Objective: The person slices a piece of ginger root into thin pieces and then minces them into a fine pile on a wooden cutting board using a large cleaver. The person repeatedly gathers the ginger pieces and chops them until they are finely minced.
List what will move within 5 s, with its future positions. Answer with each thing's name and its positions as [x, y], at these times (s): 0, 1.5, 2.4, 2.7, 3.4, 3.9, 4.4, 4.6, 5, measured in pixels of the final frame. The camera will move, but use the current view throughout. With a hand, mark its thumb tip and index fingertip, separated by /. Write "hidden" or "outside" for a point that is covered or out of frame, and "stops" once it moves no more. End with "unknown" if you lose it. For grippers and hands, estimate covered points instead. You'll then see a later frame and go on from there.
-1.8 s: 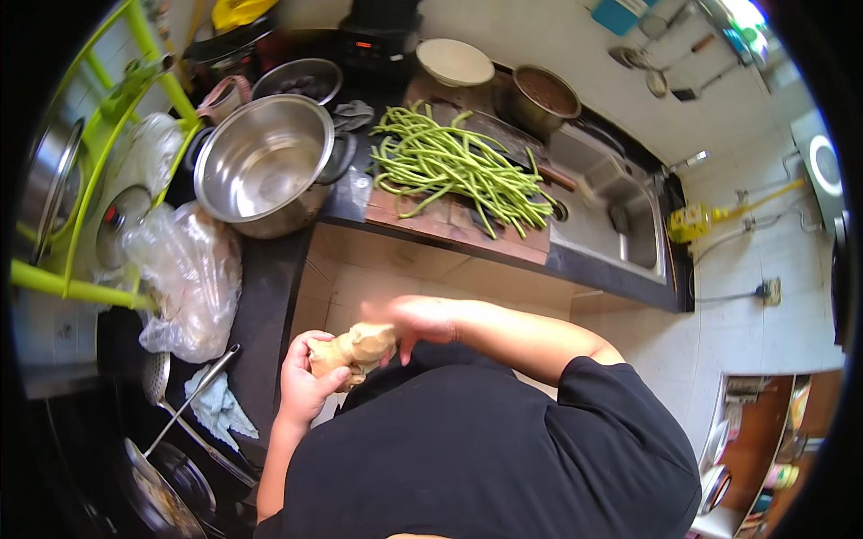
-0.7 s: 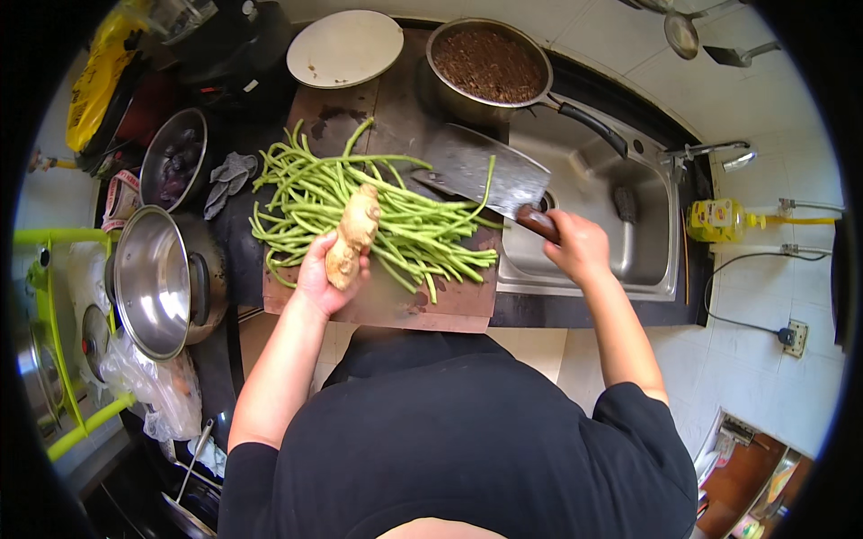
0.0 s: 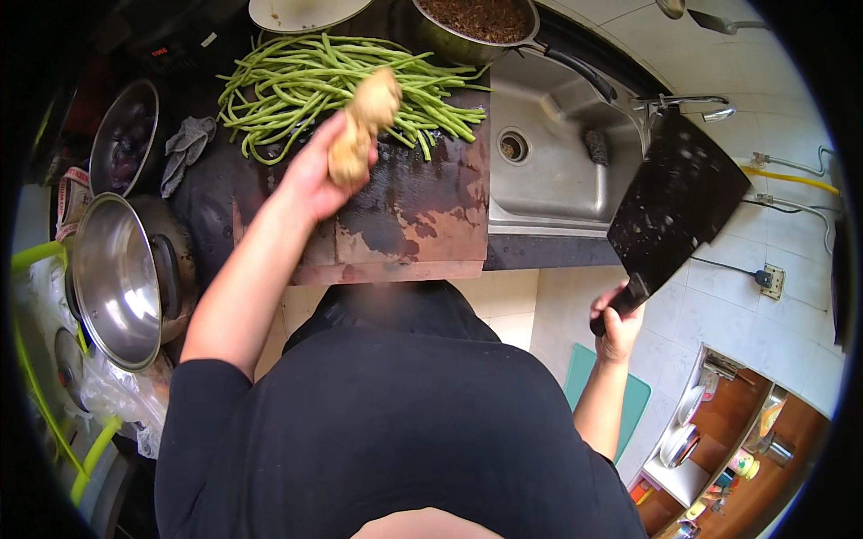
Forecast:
ginger root: [361, 128] [390, 229] [366, 256] [374, 236] [366, 237] [381, 236] [368, 237] [365, 255] [380, 239]
large cleaver with wooden handle: [672, 209] [502, 208] [454, 190] [477, 206] [464, 190] [483, 212] [470, 194] [453, 182] [477, 214]
bunch of long green beans: [337, 89] [378, 104] stops
left hand: [341, 116]/[368, 127] [427, 244]/[433, 225] [419, 255]/[429, 236] [424, 256]/[427, 230] [418, 259]/[426, 240] [422, 257]/[423, 231] [418, 257]/[425, 235] [415, 263]/[425, 247] [420, 265]/[417, 237]
right hand: [605, 307]/[621, 281] [551, 258]/[535, 232] [510, 240]/[499, 223] [548, 253]/[524, 232] [532, 247]/[520, 228] [560, 261]/[534, 236] [537, 251]/[532, 231] [510, 240]/[517, 230] [555, 267]/[533, 237]

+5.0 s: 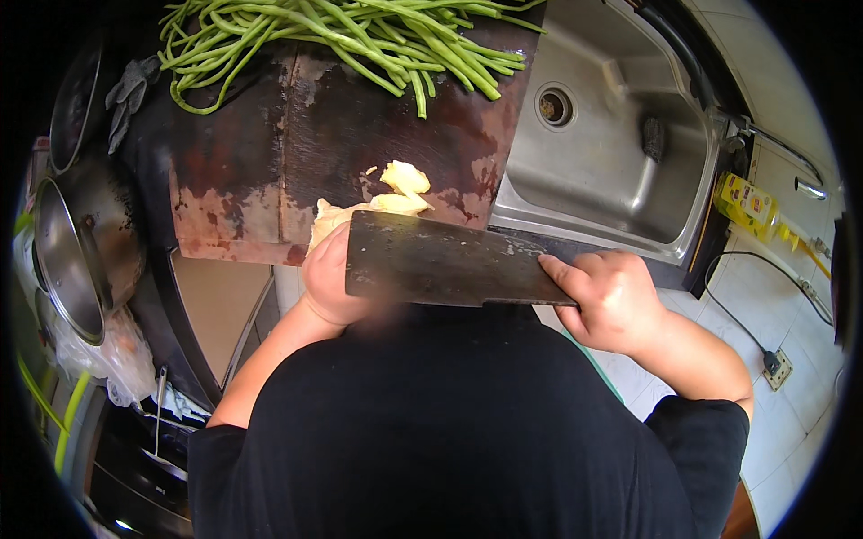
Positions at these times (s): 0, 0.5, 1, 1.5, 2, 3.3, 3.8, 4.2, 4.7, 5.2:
ginger root: [343, 214] [336, 216] [329, 217] [338, 216] [314, 246] hidden [342, 215] [340, 214] [338, 214] [325, 216]
large cleaver with wooden handle: [456, 263] [417, 236] [444, 263] [457, 260] [393, 223] [423, 237] [453, 268] [404, 232] [442, 270] [430, 263]
left hand: [390, 255]/[392, 220] [387, 247]/[404, 227] [389, 256]/[392, 224] [389, 258]/[389, 227] [389, 253]/[399, 237] [389, 255]/[395, 237] [383, 262]/[382, 233] [388, 254]/[393, 237] [390, 252]/[392, 228] [392, 250]/[397, 225]
right hand: [563, 305]/[546, 260] [527, 277]/[536, 255] [551, 309]/[537, 258] [564, 304]/[552, 257] [493, 262]/[507, 243] [530, 284]/[519, 249] [569, 309]/[547, 267] [510, 274]/[524, 262] [551, 313]/[537, 269] [548, 312]/[528, 266]

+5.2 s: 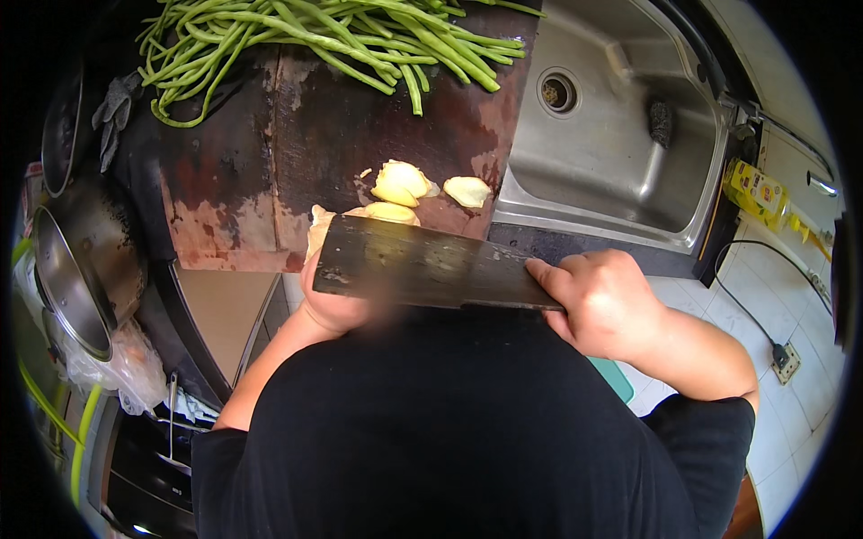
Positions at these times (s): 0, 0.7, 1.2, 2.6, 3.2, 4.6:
ginger root: [321, 222] [334, 222] [343, 221] [371, 233] [187, 186] [187, 186]
large cleaver with wooden handle: [431, 265] [415, 244] [454, 279] [495, 149] [623, 184] [609, 206]
pile of cut ginger pieces: [402, 183] [402, 183] [402, 183] [402, 183] [432, 184] [388, 172]
left hand: [392, 252]/[396, 226] [389, 260]/[388, 237] [386, 259]/[386, 230] [364, 253]/[355, 216] [426, 197]/[431, 172] [383, 194]/[382, 166]
right hand: [555, 312]/[534, 266] [526, 295]/[521, 258] [561, 333]/[551, 284] [535, 270]/[533, 264] [596, 273]/[584, 292] [591, 281]/[584, 290]

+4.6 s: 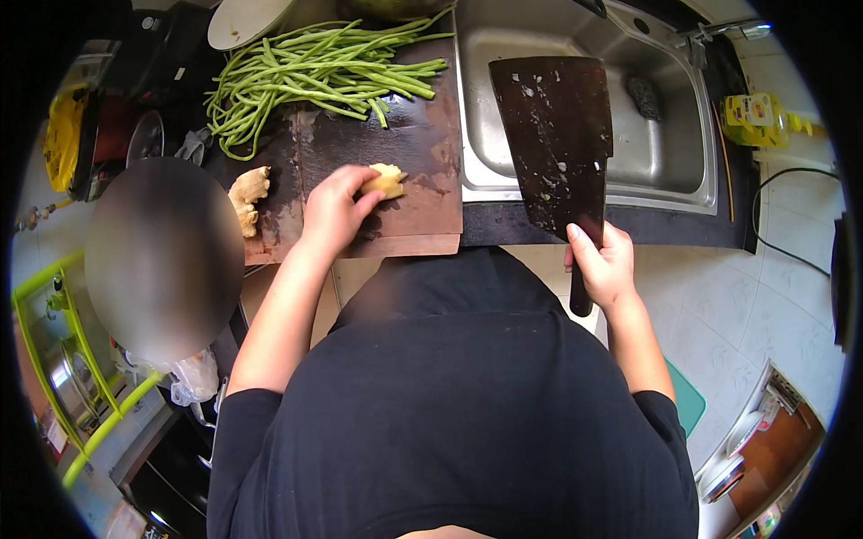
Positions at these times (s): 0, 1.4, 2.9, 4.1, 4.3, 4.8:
large cleaver with wooden handle: [557, 152] [536, 152] [403, 212] [400, 206] stops
pile of cut ginger pieces: [384, 181] [381, 200] [386, 197] [388, 200] [387, 198] [395, 207]
left hand: [380, 195]/[374, 174] [374, 216]/[377, 187] [384, 226]/[389, 204] stops
right hand: [568, 228]/[569, 243] [554, 226]/[559, 242] [482, 238]/[480, 222] [476, 228]/[471, 213] [461, 223]/[466, 212] [463, 227]/[474, 218]

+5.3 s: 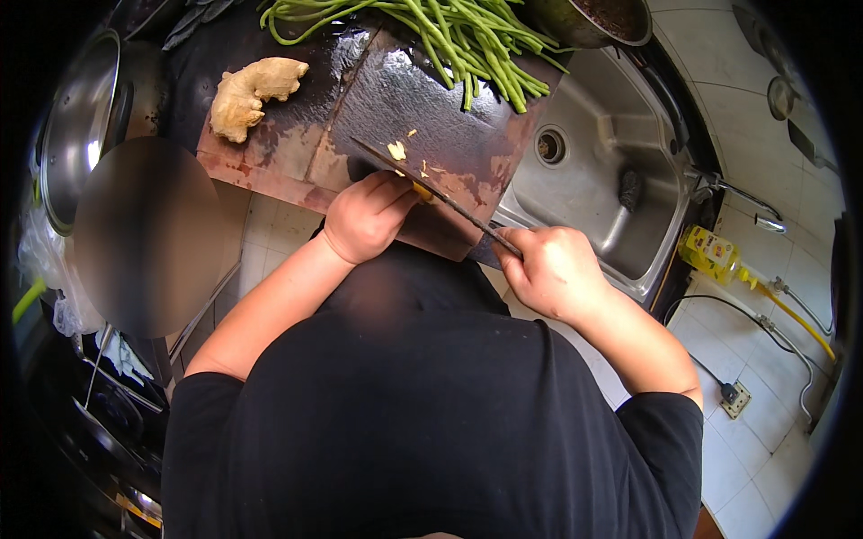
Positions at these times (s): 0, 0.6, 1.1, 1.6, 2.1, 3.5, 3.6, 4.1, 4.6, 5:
large cleaver with wooden handle: [436, 193] [431, 193] [432, 185] [426, 169] [415, 167] [413, 163] [417, 168] [404, 171] [415, 176] [414, 174]
pile of cut ginger pieces: [421, 187] [427, 178] [425, 177] [426, 178] [437, 171] [422, 181] [419, 182] [436, 173] stops
right hand: [499, 253]/[511, 249] [500, 254]/[501, 245] [496, 251]/[499, 244] [492, 244]/[494, 237] [474, 236]/[485, 234] [475, 237]/[488, 236] [482, 244]/[495, 241] [461, 236]/[483, 241] [476, 249]/[491, 250] [473, 244]/[491, 248]

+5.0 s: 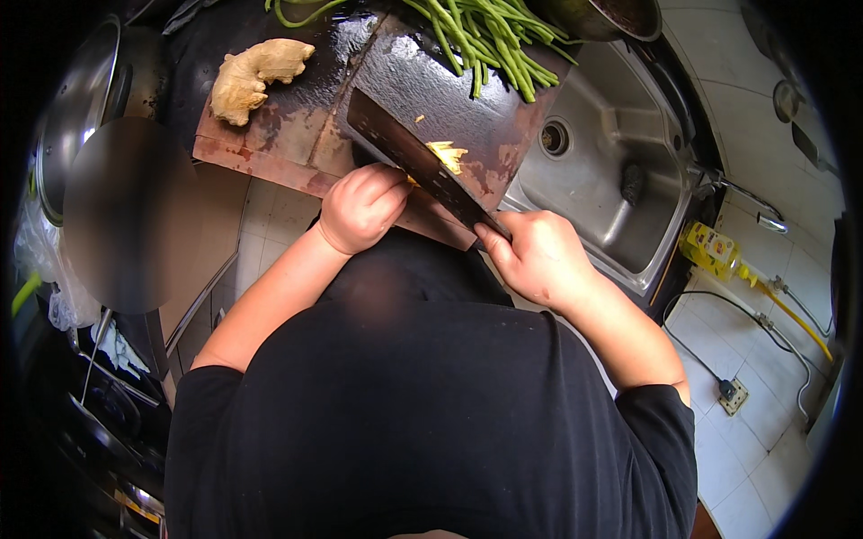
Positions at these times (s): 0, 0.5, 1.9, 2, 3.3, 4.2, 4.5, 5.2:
large cleaver with wooden handle: [421, 160] [408, 162] [447, 211] [436, 214] [544, 178] [548, 177] [547, 182] [544, 192]
pile of cut ginger pieces: [444, 159] [437, 161] [454, 183] [442, 182] [422, 147] [414, 150] [414, 152] [422, 148]
left hand: [399, 196]/[410, 184] [400, 196]/[413, 183] [419, 178]/[446, 106] [437, 194]/[469, 116] [423, 165]/[413, 121] [374, 179]/[368, 171] [368, 176]/[362, 171] [420, 158]/[417, 123]
right hand: [481, 233]/[498, 237] [465, 227]/[487, 233] [522, 235]/[522, 205] [516, 229]/[512, 201] [570, 243]/[580, 227] [565, 242]/[567, 233] [560, 247]/[566, 238] [558, 262]/[563, 251]

